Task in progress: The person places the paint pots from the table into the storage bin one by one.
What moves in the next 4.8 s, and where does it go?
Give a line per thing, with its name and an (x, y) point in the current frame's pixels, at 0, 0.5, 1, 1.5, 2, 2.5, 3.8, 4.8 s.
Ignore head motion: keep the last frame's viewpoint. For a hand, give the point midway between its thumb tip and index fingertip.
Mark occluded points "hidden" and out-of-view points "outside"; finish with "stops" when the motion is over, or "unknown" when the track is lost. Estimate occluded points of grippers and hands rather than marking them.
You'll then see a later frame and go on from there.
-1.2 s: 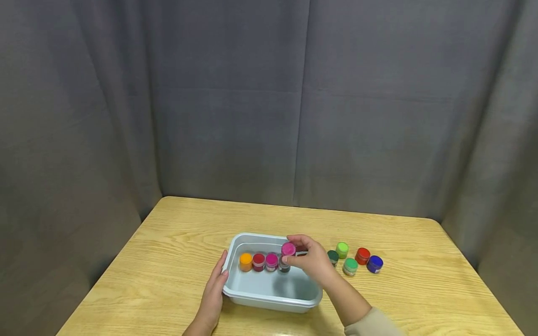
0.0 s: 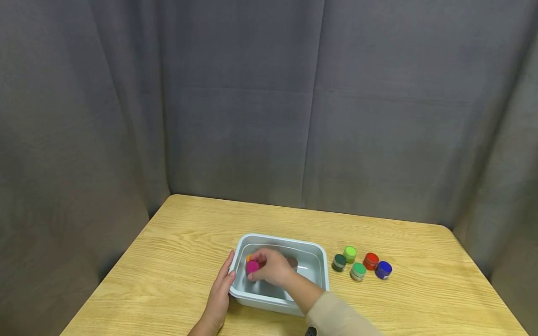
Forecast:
right hand: (251, 264) (250, 267) (251, 266) (264, 254) (293, 247) (328, 243) (377, 256) (380, 257)

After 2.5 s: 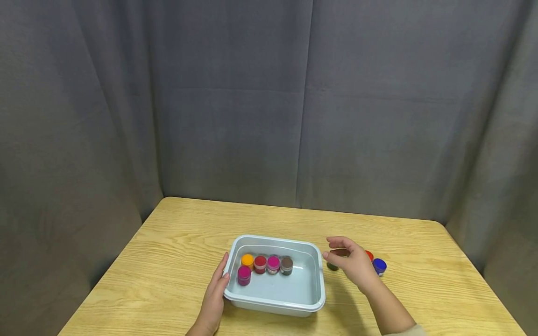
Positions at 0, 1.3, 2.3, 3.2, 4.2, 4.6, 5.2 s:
blue paint pot: (379, 266) (379, 266) (381, 266) (347, 248) (289, 252) (273, 259) (261, 268)
right hand: (323, 242) (372, 254) (375, 255) (342, 240) (287, 246) (271, 253) (259, 264)

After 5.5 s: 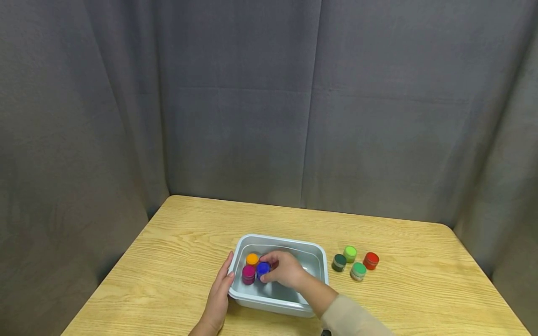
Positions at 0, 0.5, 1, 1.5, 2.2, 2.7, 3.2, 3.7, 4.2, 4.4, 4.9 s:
right hand: (262, 266) (262, 268) (264, 265) (278, 252) (319, 243) (344, 250) (354, 257) (353, 261) (353, 262) (353, 262) (350, 256)

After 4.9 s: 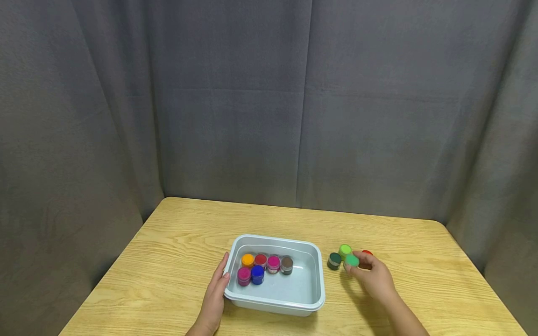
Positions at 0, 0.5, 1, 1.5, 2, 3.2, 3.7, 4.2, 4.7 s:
mint green paint pot: (351, 262) (336, 250) (303, 248) (280, 262) (273, 272) (271, 275) stops
right hand: (345, 254) (332, 242) (300, 244) (278, 258) (271, 267) (273, 267) (306, 238) (333, 246) (332, 253)

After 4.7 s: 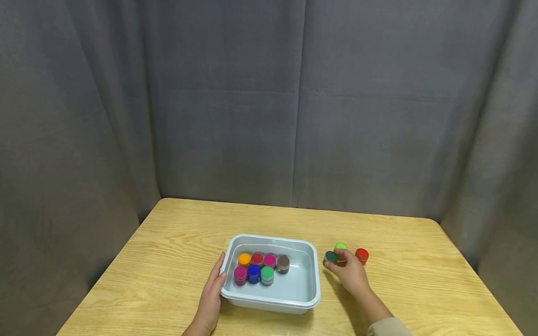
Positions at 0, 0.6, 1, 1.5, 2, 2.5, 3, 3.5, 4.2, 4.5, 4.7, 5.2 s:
dark green paint pot: (330, 259) (330, 257) (325, 247) (310, 244) (291, 254) (283, 266) (280, 272) (280, 274) stops
right hand: (328, 252) (327, 250) (322, 241) (308, 238) (287, 249) (280, 262) (278, 268) (279, 271) (279, 266) (291, 249) (313, 239) (349, 238)

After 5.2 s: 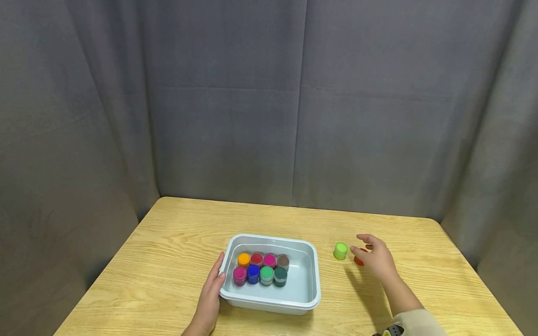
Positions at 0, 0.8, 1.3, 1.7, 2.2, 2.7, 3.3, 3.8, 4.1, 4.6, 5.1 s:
bright red paint pot: (359, 259) (362, 256) (362, 251) (355, 241) (332, 236) (297, 245) (272, 259) (261, 274) (259, 280) (258, 284) (258, 286)
right hand: (349, 238) (356, 247) (357, 244) (349, 235) (327, 229) (294, 238) (270, 253) (260, 269) (259, 274) (258, 279) (259, 279)

